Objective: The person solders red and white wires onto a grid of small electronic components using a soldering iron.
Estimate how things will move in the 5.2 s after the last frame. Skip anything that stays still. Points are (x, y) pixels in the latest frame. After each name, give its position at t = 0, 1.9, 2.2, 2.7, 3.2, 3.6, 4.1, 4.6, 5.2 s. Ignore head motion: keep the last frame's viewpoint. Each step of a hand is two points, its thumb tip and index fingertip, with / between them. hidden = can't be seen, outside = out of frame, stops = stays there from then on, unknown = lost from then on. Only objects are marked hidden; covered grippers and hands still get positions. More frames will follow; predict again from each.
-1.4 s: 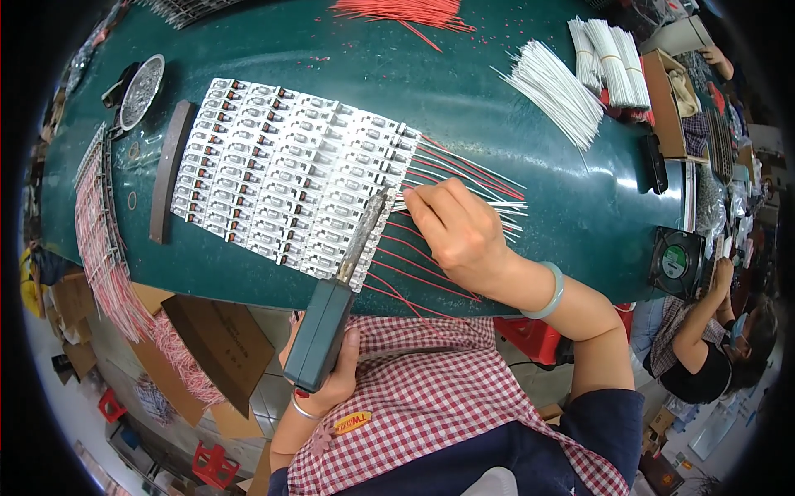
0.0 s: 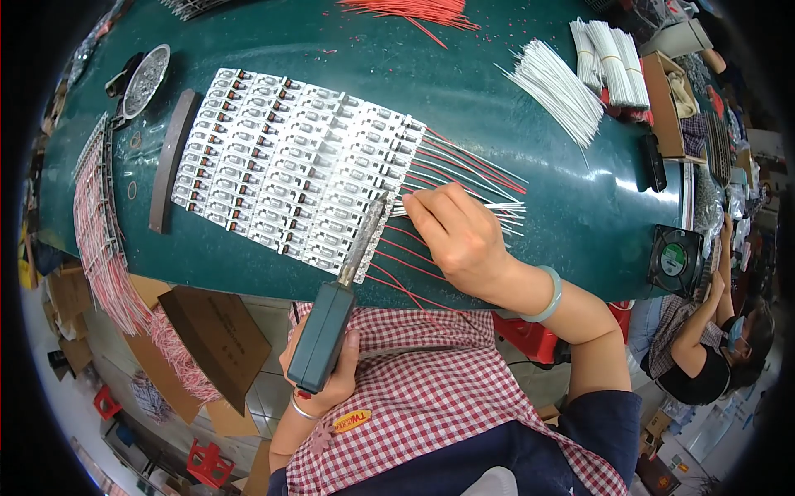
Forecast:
small bunch of white wires: (457, 208) (454, 218) (453, 216) (450, 224) (450, 223) (445, 232) (446, 235) (444, 232) (441, 241)
right hand: (424, 229)/(415, 197) (420, 234)/(408, 199) (420, 235)/(408, 203) (415, 240)/(403, 211) (414, 239)/(403, 212) (413, 249)/(401, 221) (411, 249)/(399, 221) (412, 248)/(400, 221) (409, 255)/(396, 229)

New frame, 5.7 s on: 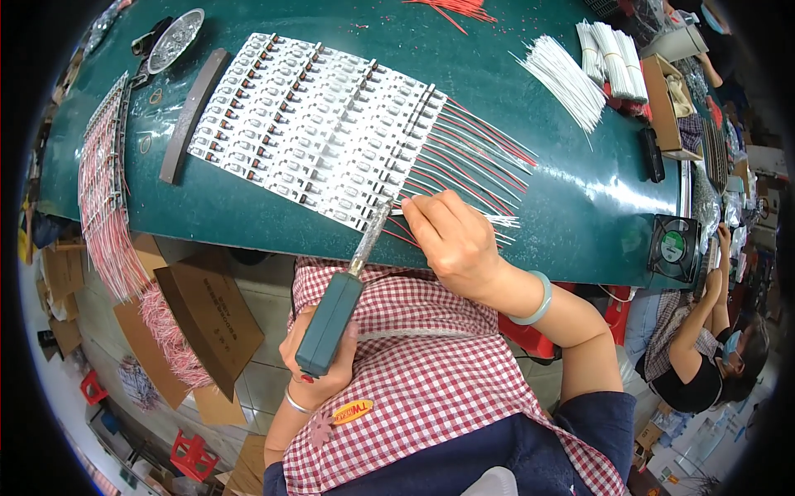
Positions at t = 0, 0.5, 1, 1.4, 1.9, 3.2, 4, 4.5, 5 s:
green soldering iron: (343, 291) (330, 300) (341, 299) (331, 303) (327, 307) (322, 312) (316, 315) (288, 308) (301, 304)
small bunch of white wires: (455, 216) (453, 219) (451, 222) (450, 223) (445, 228) (442, 242) (440, 240) (411, 222) (398, 218)
left hand: (351, 328)/(340, 313) (344, 332)/(331, 315) (348, 329)/(341, 316) (345, 333)/(333, 319) (340, 337)/(328, 320) (337, 342)/(324, 326) (334, 345)/(320, 328) (315, 341)/(298, 316) (319, 335)/(305, 322)
right hand: (419, 229)/(409, 201) (420, 229)/(408, 204) (416, 235)/(406, 207) (417, 233)/(407, 204) (415, 240)/(402, 217) (414, 249)/(400, 227) (408, 248)/(397, 224) (386, 237)/(362, 216) (368, 226)/(345, 207)

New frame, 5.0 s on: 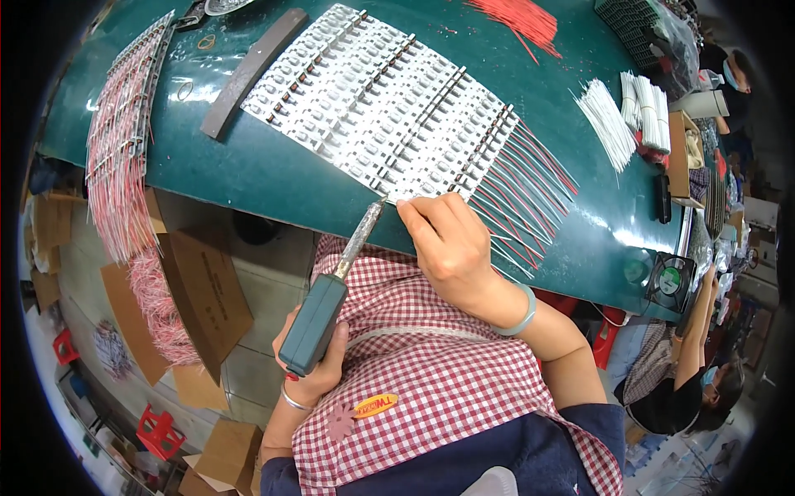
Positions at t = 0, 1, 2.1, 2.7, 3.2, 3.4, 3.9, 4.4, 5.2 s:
green soldering iron: (325, 293) (323, 293) (313, 284) (293, 272) (298, 270) (306, 270) (314, 270) (310, 276) (343, 284)
small bunch of white wires: hidden hidden hidden (601, 128) (616, 139) (610, 133) (600, 119) (474, 198) (465, 203)
left hand: (341, 327)/(329, 312) (341, 326)/(328, 309) (330, 321)/(320, 293) (318, 308)/(300, 278) (317, 305)/(304, 277) (325, 305)/(315, 275) (333, 311)/(320, 281) (337, 323)/(315, 283) (352, 323)/(341, 308)
right hand: (418, 224)/(403, 202) (420, 221)/(411, 195) (430, 211)/(423, 189) (584, 123)/(587, 117) (594, 122)/(588, 109) (574, 131)/(569, 121) (563, 133)/(558, 135) (445, 206)/(432, 186) (432, 216)/(415, 189)

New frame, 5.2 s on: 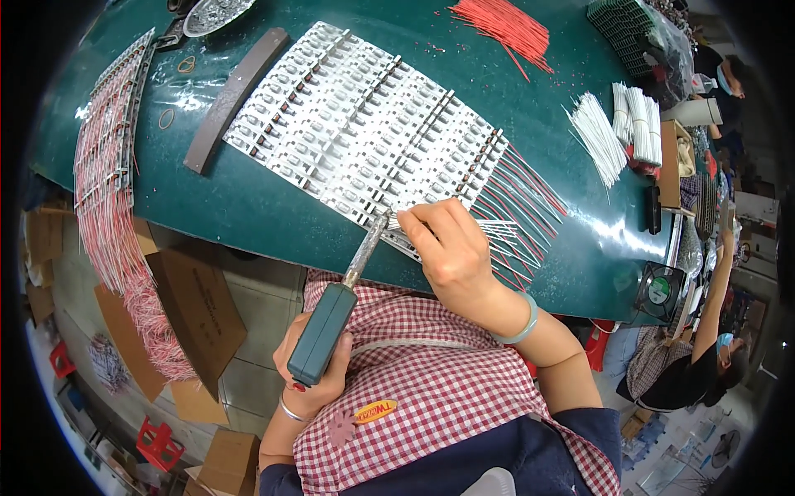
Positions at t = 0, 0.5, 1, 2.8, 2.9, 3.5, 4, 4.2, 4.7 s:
green soldering iron: (335, 301) (326, 309) (336, 300) (331, 297) (331, 296) (347, 282) (334, 289) (339, 282) (350, 276)
small bunch of white wires: (453, 224) (453, 223) (459, 218) (464, 211) (467, 208) (472, 205) (473, 203) stops
left hand: (346, 338)/(334, 325) (340, 343)/(327, 327) (344, 336)/(335, 320) (342, 330)/(332, 310) (342, 329)/(332, 308) (351, 320)/(344, 301) (345, 326)/(334, 306) (348, 323)/(338, 302) (354, 314)/(349, 296)
right hand: (421, 236)/(403, 212) (420, 239)/(404, 214) (423, 235)/(412, 202) (432, 227)/(420, 193) (436, 225)/(423, 191) (433, 223)/(425, 186) (438, 220)/(431, 182) stops

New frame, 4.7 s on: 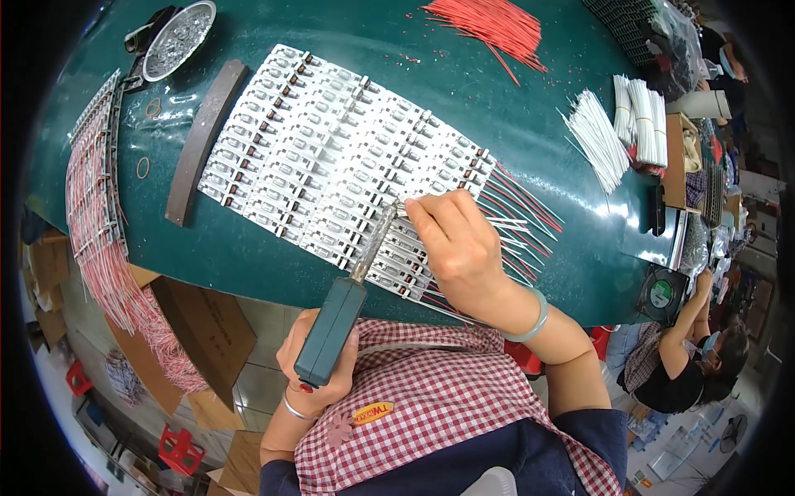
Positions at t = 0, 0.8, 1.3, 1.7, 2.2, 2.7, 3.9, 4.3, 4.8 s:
green soldering iron: (344, 298) (341, 294) (338, 295) (337, 292) (349, 284) (340, 290) (343, 280) (349, 276) (337, 283)
small bunch of white wires: (463, 216) (466, 208) (466, 208) (470, 201) stops
right hand: (425, 236)/(415, 199) (430, 227)/(420, 191) (431, 227)/(416, 194) (434, 222)/(426, 184) (433, 221)/(423, 183) (433, 222)/(421, 186) (436, 212)/(428, 177) stops

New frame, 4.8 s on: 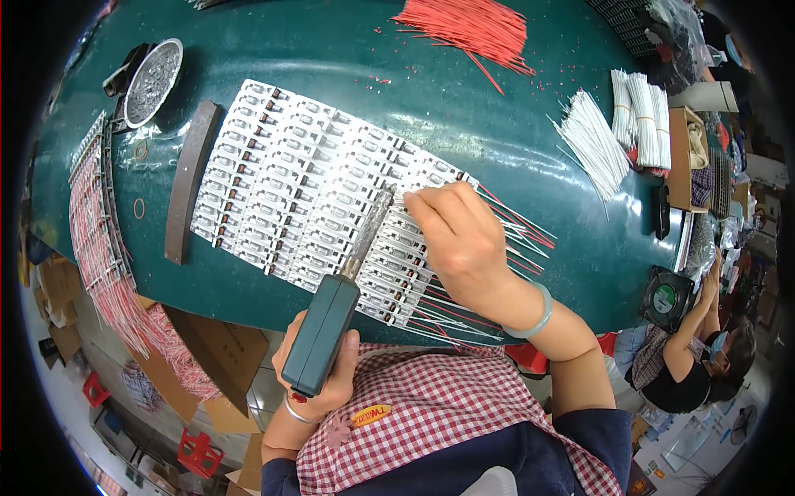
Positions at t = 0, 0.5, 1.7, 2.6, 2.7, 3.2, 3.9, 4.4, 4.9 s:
green soldering iron: (334, 296) (344, 285) (345, 279) (338, 273) (340, 269) (348, 266) (321, 264) stops
small bunch of white wires: (462, 213) (465, 208) (469, 205) (474, 202) (474, 200) (473, 202) hidden hidden hidden
small bunch of red wires: hidden hidden hidden hidden hidden hidden hidden (469, 43) (540, 44)
left hand: (349, 336)/(335, 318) (353, 331)/(343, 313) (354, 327)/(342, 308) (352, 321)/(340, 299) (353, 317)/(341, 297) (357, 313)/(348, 298) (339, 313)/(318, 279) (344, 313)/(329, 293) (344, 313)/(328, 294)
right hand: (424, 228)/(416, 195) (429, 221)/(417, 188) (428, 215)/(421, 181) (431, 208)/(427, 175) (435, 201)/(425, 172) (435, 203)/(424, 173) (468, 81)/(465, 48) (442, 48)/(435, 33) (467, 61)/(455, 51)

